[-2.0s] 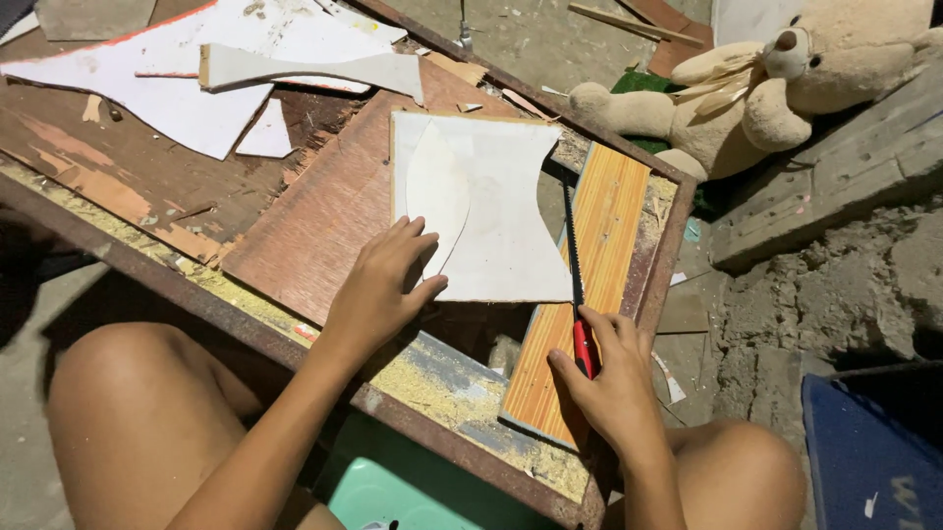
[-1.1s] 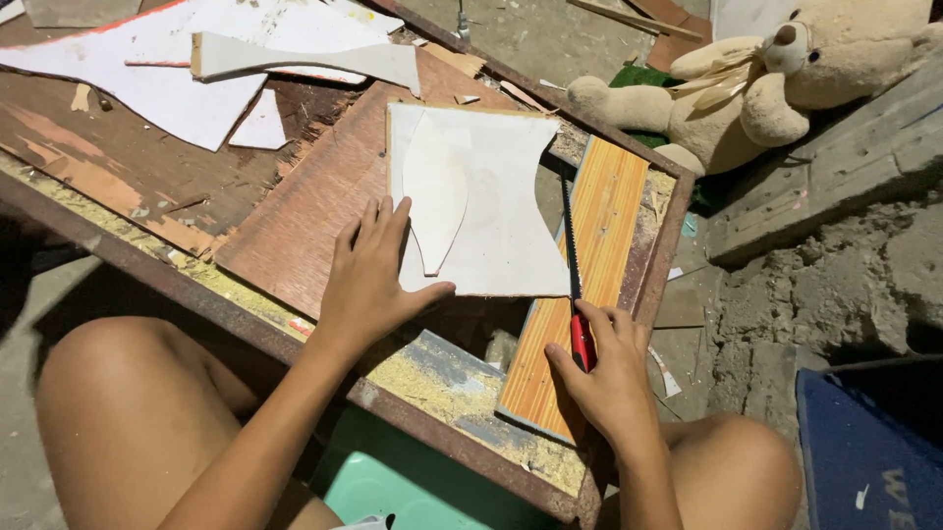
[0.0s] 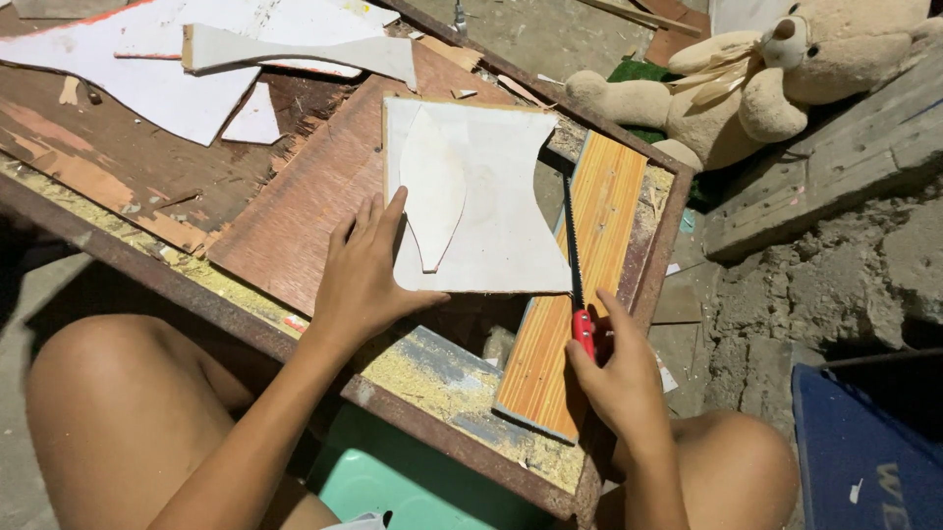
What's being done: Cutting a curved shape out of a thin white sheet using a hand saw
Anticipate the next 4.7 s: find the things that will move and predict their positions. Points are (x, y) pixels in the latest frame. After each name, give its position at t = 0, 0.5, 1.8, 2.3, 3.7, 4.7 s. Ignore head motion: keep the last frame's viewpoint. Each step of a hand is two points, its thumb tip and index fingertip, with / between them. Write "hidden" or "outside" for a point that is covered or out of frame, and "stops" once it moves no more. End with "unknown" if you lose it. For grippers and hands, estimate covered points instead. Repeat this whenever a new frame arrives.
red-handled hand saw: (578, 297) (674, 307) (694, 292) (687, 293) (636, 291) (603, 295)
white square sheet with curved notch: (474, 197) (473, 204) (474, 267) (458, 259) (478, 264) (496, 253)
white leaf-shaped template: (432, 185) (431, 188) (436, 249) (422, 235) (439, 252) (458, 242)
left hand: (449, 302)/(402, 189) (437, 306)/(385, 198) (383, 327)/(363, 337) (349, 297)/(352, 307) (391, 308)/(380, 285) (418, 298)/(404, 271)
right hand: (572, 344)/(596, 290) (657, 330)/(657, 299) (667, 341)/(667, 296) (667, 344)/(663, 297) (626, 351)/(627, 304) (602, 345)/(606, 300)

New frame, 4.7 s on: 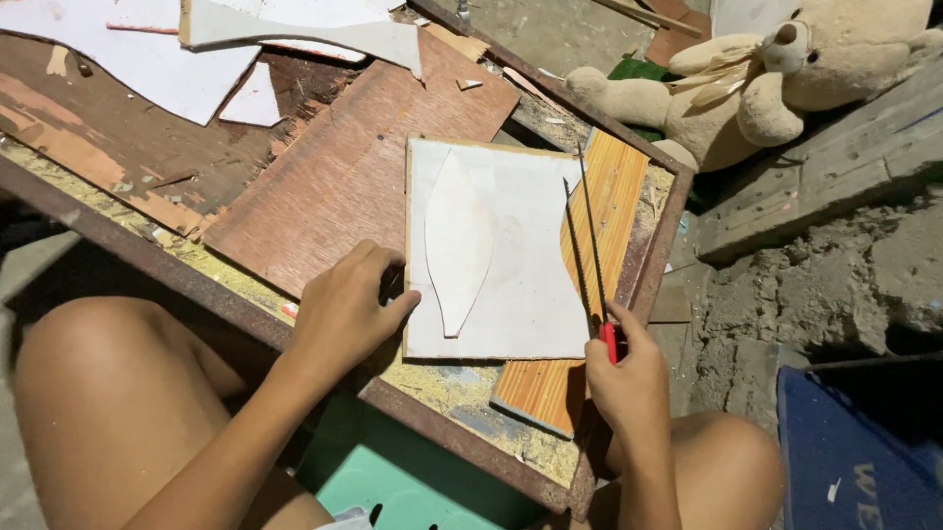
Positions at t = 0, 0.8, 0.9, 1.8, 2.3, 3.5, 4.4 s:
red-handled hand saw: (603, 297) (603, 298) (596, 298) (598, 325) (585, 293) (559, 270) (566, 312)
white square sheet with curved notch: (497, 252) (497, 250) (497, 249) (523, 273) stops
white leaf-shaped template: (458, 240) (459, 238) (459, 238) (485, 249) (505, 237) (496, 237) (499, 241)
left hand: (415, 296)/(402, 268) (417, 294)/(404, 266) (416, 296)/(403, 265) (433, 278)/(426, 259) (511, 239)/(513, 190) stops
right hand: (601, 348)/(605, 303) (600, 343)/(606, 301) (597, 343)/(602, 300) (613, 367)/(601, 324) (602, 337)/(588, 289) (582, 320)/(563, 262) (592, 371)/(571, 304)

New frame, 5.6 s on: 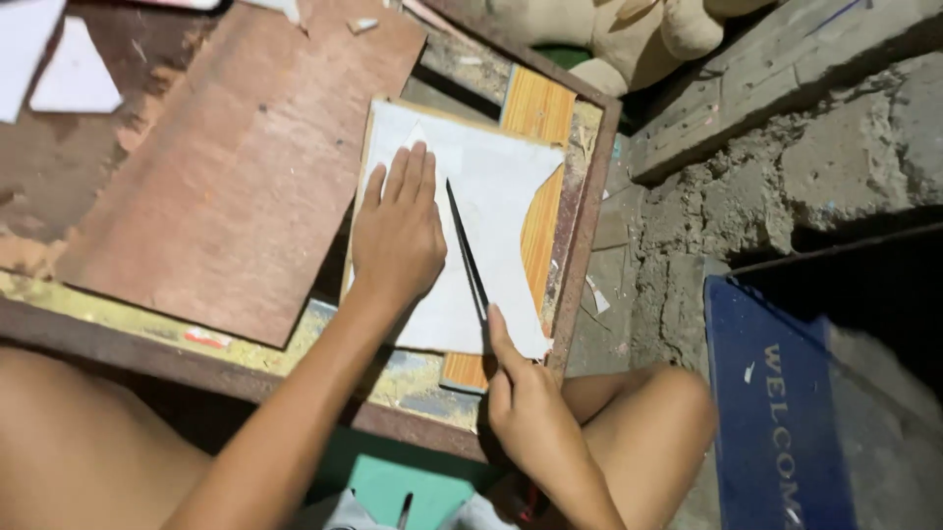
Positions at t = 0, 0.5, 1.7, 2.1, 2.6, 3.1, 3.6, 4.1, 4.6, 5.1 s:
red-handled hand saw: (489, 311) (487, 317) (421, 390) (404, 405) (404, 404) (376, 454) (487, 444) (409, 428) (390, 427) (402, 430)
right hand: (509, 375)/(493, 303) (499, 390)/(491, 317) (412, 469)/(426, 389) (391, 462)/(417, 386) (384, 474)/(416, 397) (367, 522)/(391, 455) (451, 523)/(499, 452) (397, 488)/(429, 416) (372, 488)/(405, 417) (393, 492)/(427, 434)

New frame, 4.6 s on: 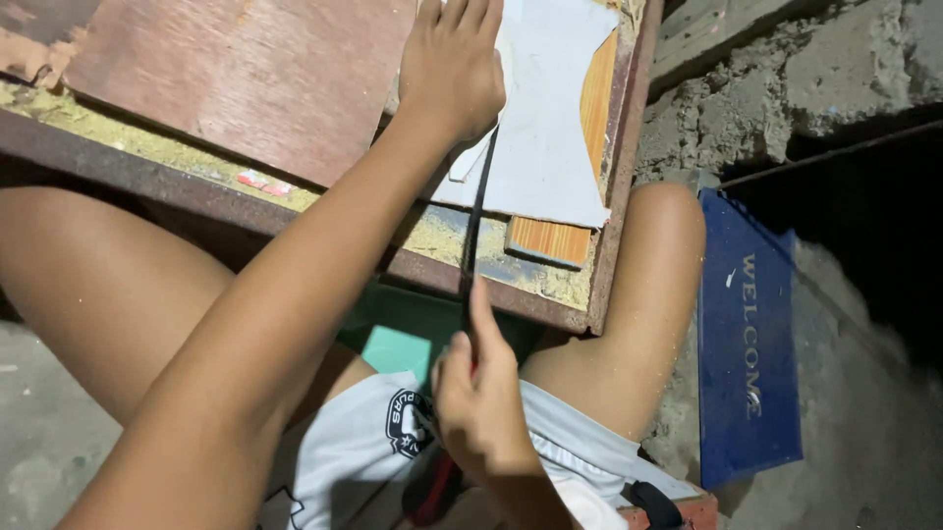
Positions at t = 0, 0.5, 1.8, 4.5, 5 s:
red-handled hand saw: (467, 286) (476, 291) (452, 320) (601, 252) (592, 221)
left hand: (495, 51)/outside (498, 50)/outside (479, 55)/(481, 74) unknown
right hand: (457, 342)/(478, 278) (478, 345)/(496, 297) (456, 347)/(432, 404) (667, 285)/(606, 245) (643, 245)/(594, 217)

